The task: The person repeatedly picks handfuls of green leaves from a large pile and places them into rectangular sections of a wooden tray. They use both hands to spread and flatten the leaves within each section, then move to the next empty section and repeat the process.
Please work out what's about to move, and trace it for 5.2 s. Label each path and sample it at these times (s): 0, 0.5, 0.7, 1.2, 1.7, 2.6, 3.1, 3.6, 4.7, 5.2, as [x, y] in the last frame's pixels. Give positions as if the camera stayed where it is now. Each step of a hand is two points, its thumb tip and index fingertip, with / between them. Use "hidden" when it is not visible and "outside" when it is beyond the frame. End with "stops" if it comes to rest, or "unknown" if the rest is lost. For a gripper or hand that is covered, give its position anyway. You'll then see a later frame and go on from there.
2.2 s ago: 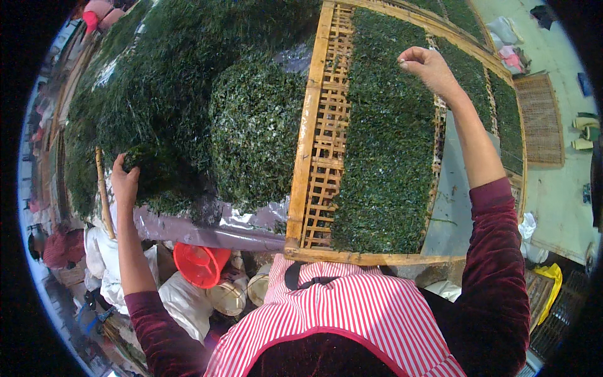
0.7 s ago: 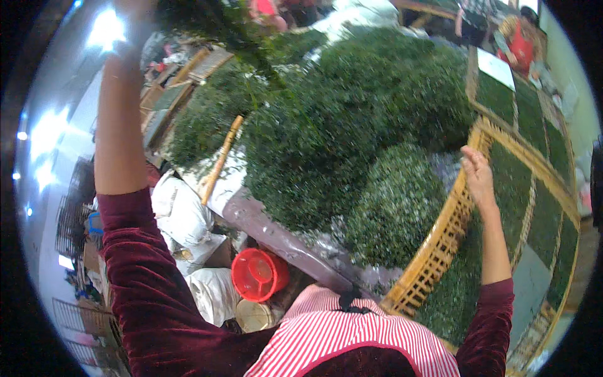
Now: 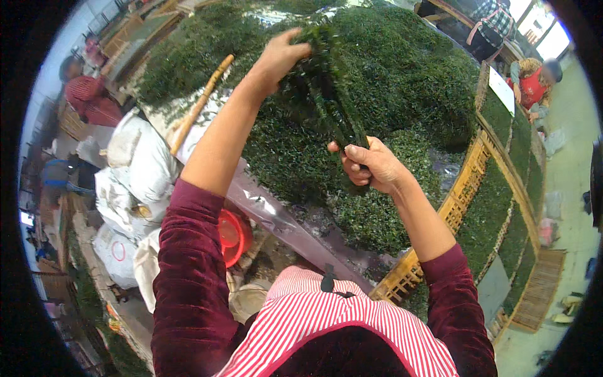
bunch of long green seaweed strands: [332, 90] [334, 51] [355, 63] outside [402, 52] [432, 76] [473, 90] [499, 134] [398, 163] [361, 164]
left hand: [309, 53]/[305, 42] [311, 134]/[309, 127] [344, 97]/[347, 84] [316, 158]/[322, 149] [374, 108]/[376, 100] [375, 148]/[385, 136] [314, 192]/[324, 182] [330, 173]/[338, 162] [333, 119]/[335, 120] [318, 180]/[320, 168]
right hand: [346, 143]/[331, 144] [360, 20]/[328, 28] [350, 15]/[325, 28] unknown

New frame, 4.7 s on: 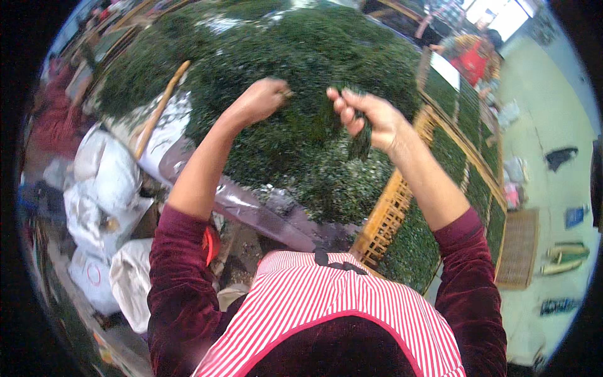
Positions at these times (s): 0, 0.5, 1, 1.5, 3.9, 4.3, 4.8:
bunch of long green seaweed strands: [339, 118] [311, 134] [375, 113] [370, 149] [464, 274] [476, 279] [475, 280]
left hand: [281, 98]/[283, 99] [274, 157]/[274, 145] [311, 163]/[314, 130] [336, 167]/[332, 163] [453, 255]/[444, 251] [471, 288]/[477, 279] [463, 286]/[470, 279]
right hand: [345, 88]/[327, 94] [322, 96]/[320, 96] [379, 78]/[376, 84] [380, 123]/[368, 128] [477, 283]/[474, 276] [478, 282]/[475, 277] [485, 287]/[482, 285]

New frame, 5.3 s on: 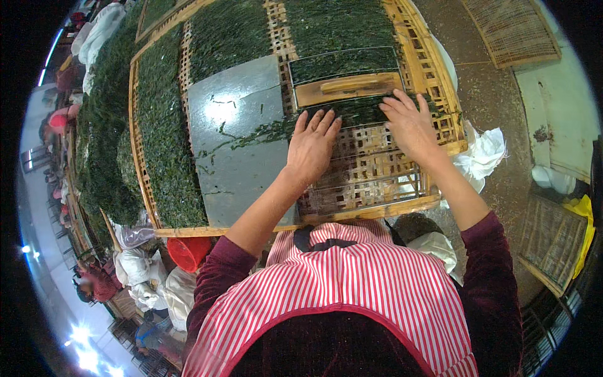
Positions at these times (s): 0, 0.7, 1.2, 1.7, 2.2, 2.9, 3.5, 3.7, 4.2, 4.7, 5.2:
bunch of long green seaweed strands: [358, 113] [354, 108] [354, 108] [354, 108] [354, 108] [354, 108] [354, 108] [354, 108] [355, 111] [368, 104] [362, 104]
handful of chopped green seaweed: hidden hidden hidden hidden [107, 179] [169, 121] [352, 96] [362, 105] [355, 107] [329, 111] [337, 109]
left hand: [325, 140]/[338, 118] [149, 183]/[141, 175] [147, 175]/[145, 170] [148, 171]/[144, 161] [104, 180]/[101, 173] [162, 123]/[164, 103] [331, 100]/[351, 72] [327, 112]/[351, 86] [320, 134]/[336, 120] [309, 114]/[315, 93] [313, 146]/[319, 121]
right hand: [393, 122]/[385, 104] [234, 172]/[229, 160] [237, 192]/[237, 177] [261, 200]/[263, 185] [228, 199]/[227, 187] [181, 110]/[185, 109] [369, 95]/[366, 90] [389, 106]/[386, 101] [381, 110]/[380, 102] [339, 126]/[337, 109] [341, 138]/[342, 117]

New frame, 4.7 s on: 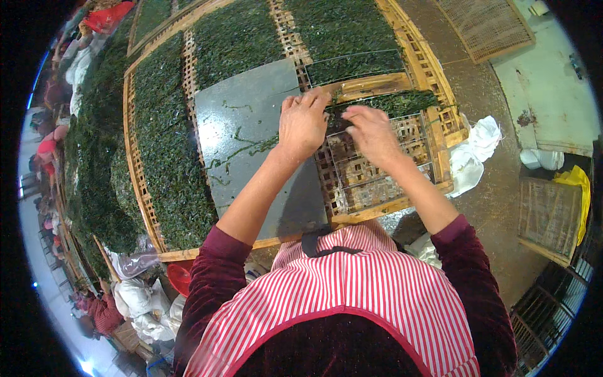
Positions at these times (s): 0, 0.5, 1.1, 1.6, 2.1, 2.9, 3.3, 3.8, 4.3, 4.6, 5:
bunch of long green seaweed strands: [377, 106] [370, 107] [384, 108] [346, 118] [358, 116] [354, 115] [348, 115] [372, 111] [350, 112] [355, 109] [350, 115]
left hand: [322, 119]/[327, 98] [327, 151]/[331, 126] [368, 144]/[371, 119] [388, 134]/[391, 113] [404, 133]/[408, 109] [404, 143]/[403, 120] [396, 127]/[398, 106] [298, 154]/[293, 142] [333, 111]/[329, 102] [362, 138]/[358, 112] [336, 145]/[333, 122]
right hand: [351, 129]/[349, 113] [354, 140]/[353, 120] [415, 116]/[411, 105] [407, 109]/[402, 103] [424, 110]/[414, 91] [412, 104]/[410, 90] [410, 117]/[406, 101] [325, 133]/[318, 113] [345, 110]/[339, 93] [371, 105]/[371, 99] [363, 115]/[359, 111]

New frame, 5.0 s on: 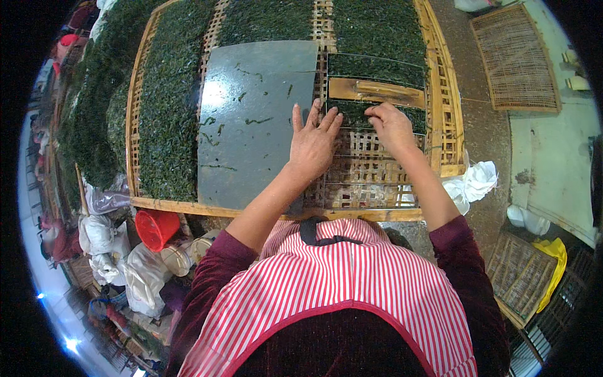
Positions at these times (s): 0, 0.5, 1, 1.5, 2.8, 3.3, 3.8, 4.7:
wooden press block with handle: [376, 92] [376, 92] [376, 92] [376, 92] [365, 116] [378, 119] stops
left hand: [336, 139]/[340, 115] [333, 138]/[342, 114] [343, 140]/[353, 117] [341, 143]/[351, 114] [327, 146]/[336, 121] [225, 144]/[221, 120] [211, 140]/[213, 139] [114, 153]/[114, 147]
right hand: [371, 118]/[369, 113] [377, 119]/[375, 112] [381, 121]/[377, 112] [375, 124]/[369, 115] [385, 122]/[381, 114] [315, 150]/[319, 143] [257, 179]/[257, 175] [163, 178]/[165, 176]

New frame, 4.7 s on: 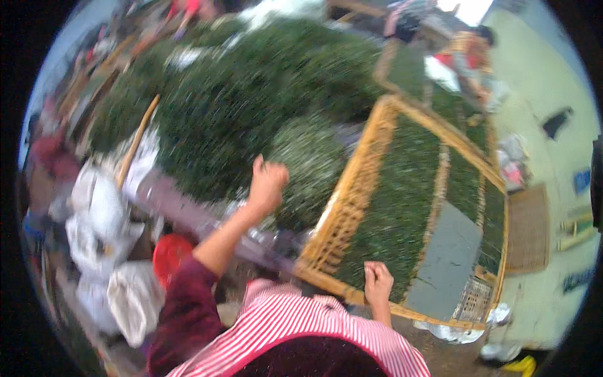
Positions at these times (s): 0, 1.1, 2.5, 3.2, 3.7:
bunch of long green seaweed strands: hidden [201, 101] [188, 74] [158, 74] [190, 55]
left hand: [273, 187]/[279, 182] [186, 77]/[186, 67] [166, 51]/[170, 51] [168, 102]/[169, 89] [207, 121]/[209, 107]
right hand: [369, 270]/[367, 268] [356, 239]/[356, 239] [184, 93]/[183, 98] [154, 28]/[152, 38] [164, 5]/[158, 13]

